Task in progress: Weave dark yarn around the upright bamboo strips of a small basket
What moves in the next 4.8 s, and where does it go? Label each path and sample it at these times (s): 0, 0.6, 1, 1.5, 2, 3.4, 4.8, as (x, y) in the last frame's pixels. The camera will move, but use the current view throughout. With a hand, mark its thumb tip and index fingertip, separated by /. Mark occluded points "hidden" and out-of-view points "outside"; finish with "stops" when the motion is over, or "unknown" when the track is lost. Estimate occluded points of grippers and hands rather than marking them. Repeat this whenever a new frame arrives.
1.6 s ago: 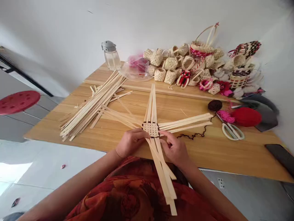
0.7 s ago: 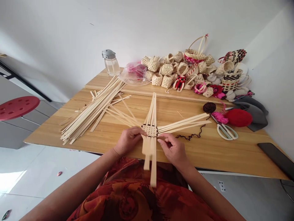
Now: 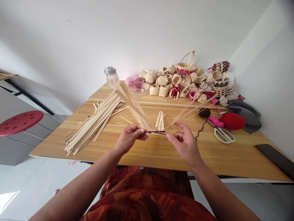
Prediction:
unfinished bamboo strip basket: (155, 131) (157, 127) (157, 126) (157, 126) (157, 127) (154, 123) (164, 122)
dark brown yarn strand: (201, 129) (173, 126) (175, 124) (175, 124) (174, 124) (174, 129) (182, 132)
left hand: (146, 130)/(145, 132) (147, 120)/(145, 123) (148, 121)/(144, 123) (148, 121)/(144, 124) (148, 122)/(148, 123) (153, 127)/(154, 122) (142, 120)/(147, 115)
right hand: (167, 134)/(173, 123) (175, 121)/(181, 122) (177, 119)/(180, 119) (178, 118)/(180, 118) (178, 118)/(180, 121) (174, 131)/(173, 123) (177, 119)/(175, 120)

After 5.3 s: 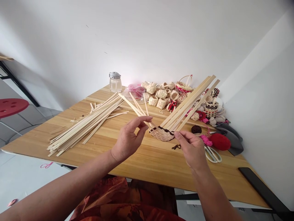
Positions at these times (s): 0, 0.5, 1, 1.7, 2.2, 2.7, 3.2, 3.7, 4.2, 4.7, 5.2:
unfinished bamboo strip basket: (162, 133) (163, 133) (166, 130) (167, 130) (166, 131) (164, 133) (164, 136) (158, 135) (157, 134) (153, 129) (136, 120)
dark brown yarn strand: (177, 146) (177, 147) (177, 146) (178, 146) (178, 146) (177, 148) (174, 143) (167, 137) (166, 135) (166, 136) (165, 145)
left hand: (146, 127)/(151, 119) (143, 129)/(147, 124) (143, 131)/(146, 128) (142, 132)/(145, 129) (142, 133)/(145, 131) (141, 134)/(145, 128) (164, 130)/(166, 119) (159, 127)/(158, 128) (158, 125)/(156, 126) (159, 130)/(155, 131) (138, 127)/(147, 124)
right hand: (175, 132)/(173, 135) (177, 132)/(175, 132) (180, 129)/(178, 132) (182, 129)/(180, 131) (182, 130)/(179, 132) (178, 133)/(175, 135) (171, 136)/(168, 138) (166, 133)/(163, 136) (166, 133)/(164, 134) (167, 136)/(164, 137) (171, 153)/(169, 155)

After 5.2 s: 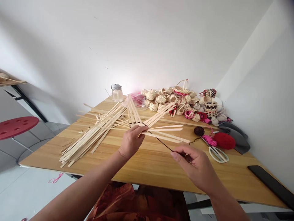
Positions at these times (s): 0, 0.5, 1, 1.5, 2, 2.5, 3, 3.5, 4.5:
unfinished bamboo strip basket: (138, 126) (130, 125) (128, 127) (130, 128) (134, 135) (141, 139) (144, 141) (149, 144) (155, 144)
dark brown yarn strand: (167, 147) (175, 157) (169, 157) (175, 153) (164, 154) (158, 146) (158, 151) (188, 145) (195, 145)
left hand: (141, 132)/(149, 129) (135, 132)/(140, 130) (132, 134)/(139, 131) (133, 137)/(139, 135) (140, 138)/(139, 138) (147, 142)/(144, 142) (147, 141)/(144, 141) (147, 139)/(145, 137) (149, 143)/(153, 135)
right hand: (173, 154)/(172, 156) (177, 159)/(175, 160) (175, 161)/(175, 167) (182, 156)/(179, 158) (173, 153)/(170, 149) (154, 144)/(151, 145) (158, 148)/(155, 150) (159, 146)/(159, 150) (164, 140)/(166, 147)

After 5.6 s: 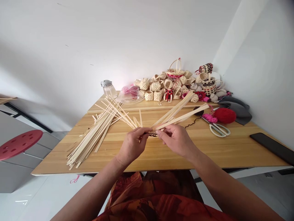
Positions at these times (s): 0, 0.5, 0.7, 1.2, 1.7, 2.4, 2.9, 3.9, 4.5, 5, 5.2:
unfinished bamboo strip basket: (150, 132) (134, 130) (135, 130) (137, 126) (137, 126) (138, 131) (139, 132) (132, 132) stops
dark brown yarn strand: (189, 125) (173, 137) (174, 130) (166, 130) (163, 143) (178, 128) (178, 128) (157, 145) (168, 132) (170, 127) (170, 126)
left hand: (147, 134)/(152, 131) (138, 131)/(142, 132) (139, 132)/(142, 133) (138, 128)/(134, 125) (137, 126)/(135, 125) (139, 130)/(136, 132) (141, 132)/(139, 129) (136, 135)/(141, 132) (139, 134)/(141, 132) stops
right hand: (158, 131)/(157, 134) (184, 140)/(185, 142) (188, 129)/(188, 130) (177, 131)/(178, 135) (174, 144)/(175, 150) (141, 139)/(142, 136) (144, 138)/(143, 135) (159, 147)/(153, 145) (178, 132)/(175, 133) (184, 125)/(179, 125) (185, 122)/(181, 123)

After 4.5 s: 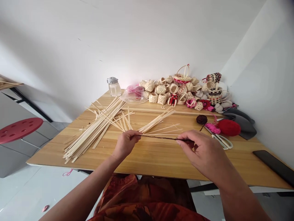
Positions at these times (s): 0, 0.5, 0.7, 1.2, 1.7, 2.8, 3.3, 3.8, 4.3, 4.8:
unfinished bamboo strip basket: (133, 133) (135, 132) (135, 132) (134, 132) (133, 132) (143, 132) (145, 134) (143, 139) (144, 144) (145, 143)
dark brown yarn strand: (170, 139) (174, 134) (173, 132) (175, 137) (177, 142) (172, 141) (189, 137) stops
left hand: (140, 136)/(142, 135) (141, 137)/(145, 136) (140, 137)/(144, 136) (141, 135)/(142, 133) (141, 137)/(141, 136) (144, 129)/(140, 130) (143, 132)/(142, 131) (145, 140)/(142, 136) (143, 145)/(142, 146) (143, 144)/(142, 146)
right hand: (182, 140)/(179, 141) (190, 134)/(185, 134) (191, 131)/(186, 132) (189, 139)/(185, 140) (179, 147)/(179, 147) (170, 146)/(168, 138) (151, 136)/(152, 138) (149, 139)/(150, 142) (151, 147)/(148, 147) (152, 148)/(148, 146)

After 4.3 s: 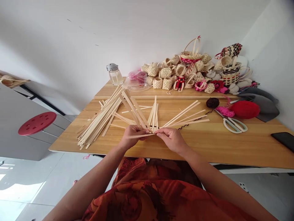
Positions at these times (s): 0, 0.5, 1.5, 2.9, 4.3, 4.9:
unfinished bamboo strip basket: (151, 131) (151, 129) (153, 128) (152, 127) (158, 127) (158, 125)
left hand: (150, 131)/(149, 132) (150, 131)/(149, 132) (148, 130)/(147, 130) (146, 132)/(143, 118) (156, 130)/(159, 128) (156, 124)/(154, 126)
right hand: (158, 133)/(155, 133) (159, 134)/(154, 132) (160, 132)/(162, 130) (164, 123)/(169, 124) (162, 123)/(169, 125) (160, 119)/(166, 121)

